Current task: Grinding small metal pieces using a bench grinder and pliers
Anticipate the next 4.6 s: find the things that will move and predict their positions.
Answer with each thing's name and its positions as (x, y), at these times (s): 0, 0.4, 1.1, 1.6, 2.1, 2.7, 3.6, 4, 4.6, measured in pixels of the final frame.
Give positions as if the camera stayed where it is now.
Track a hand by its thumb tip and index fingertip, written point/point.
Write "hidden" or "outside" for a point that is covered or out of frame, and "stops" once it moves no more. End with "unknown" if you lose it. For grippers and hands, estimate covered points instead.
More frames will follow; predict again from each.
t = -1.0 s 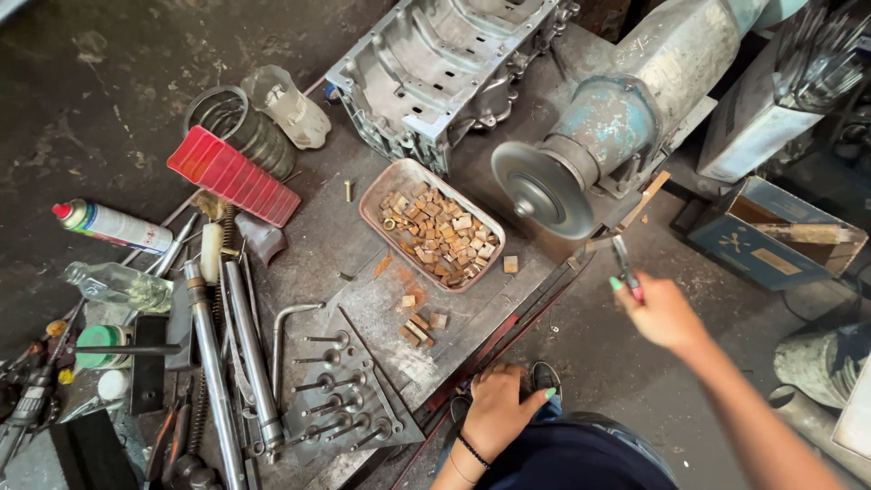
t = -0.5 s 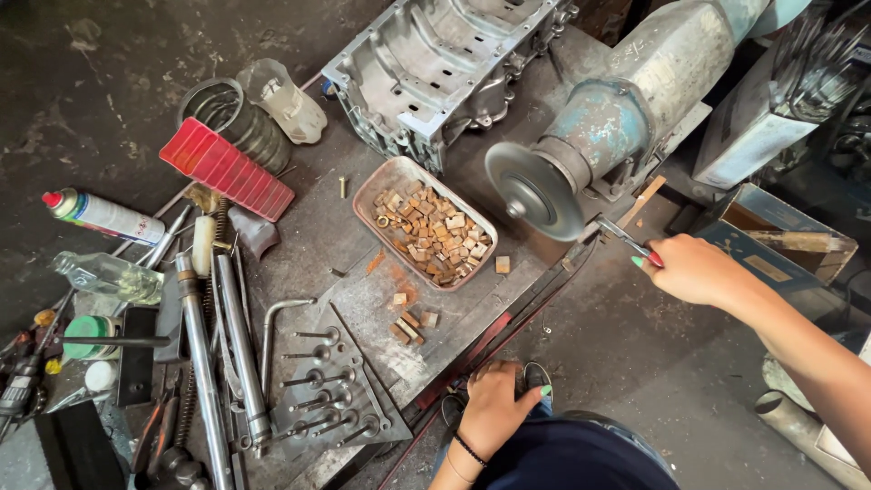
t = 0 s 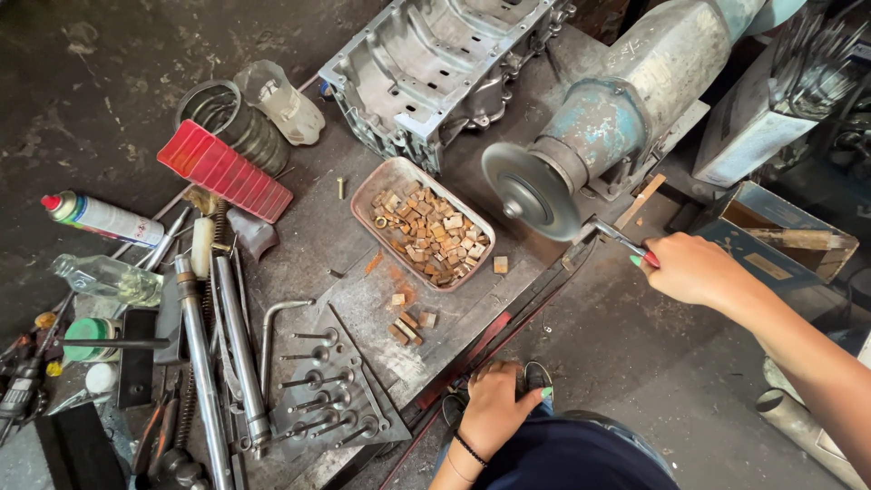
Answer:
red-handled pliers: (633, 246) (630, 249) (645, 317) (597, 308) (573, 300) (591, 288) (586, 320) (556, 293) (580, 362)
small flat metal piece: (582, 233) (581, 235) (629, 290) (608, 253) (581, 246) (593, 237) (611, 253) (564, 245) (576, 298)
left hand: (543, 393)/(523, 374) (542, 394)/(522, 371) (553, 397)/(533, 348) (528, 375)/(531, 340) (512, 379)/(513, 345) (512, 372)/(517, 338) (502, 355)/(524, 321) (489, 353)/(502, 321) (511, 334)/(537, 340)
right hand: (650, 267)/(665, 277) (648, 270)/(658, 282) (637, 302)/(646, 302) (572, 307)/(574, 312) (553, 302)/(555, 307) (577, 289)/(578, 299) (579, 322)/(573, 340) (552, 284)/(551, 295) (569, 355)/(563, 371)

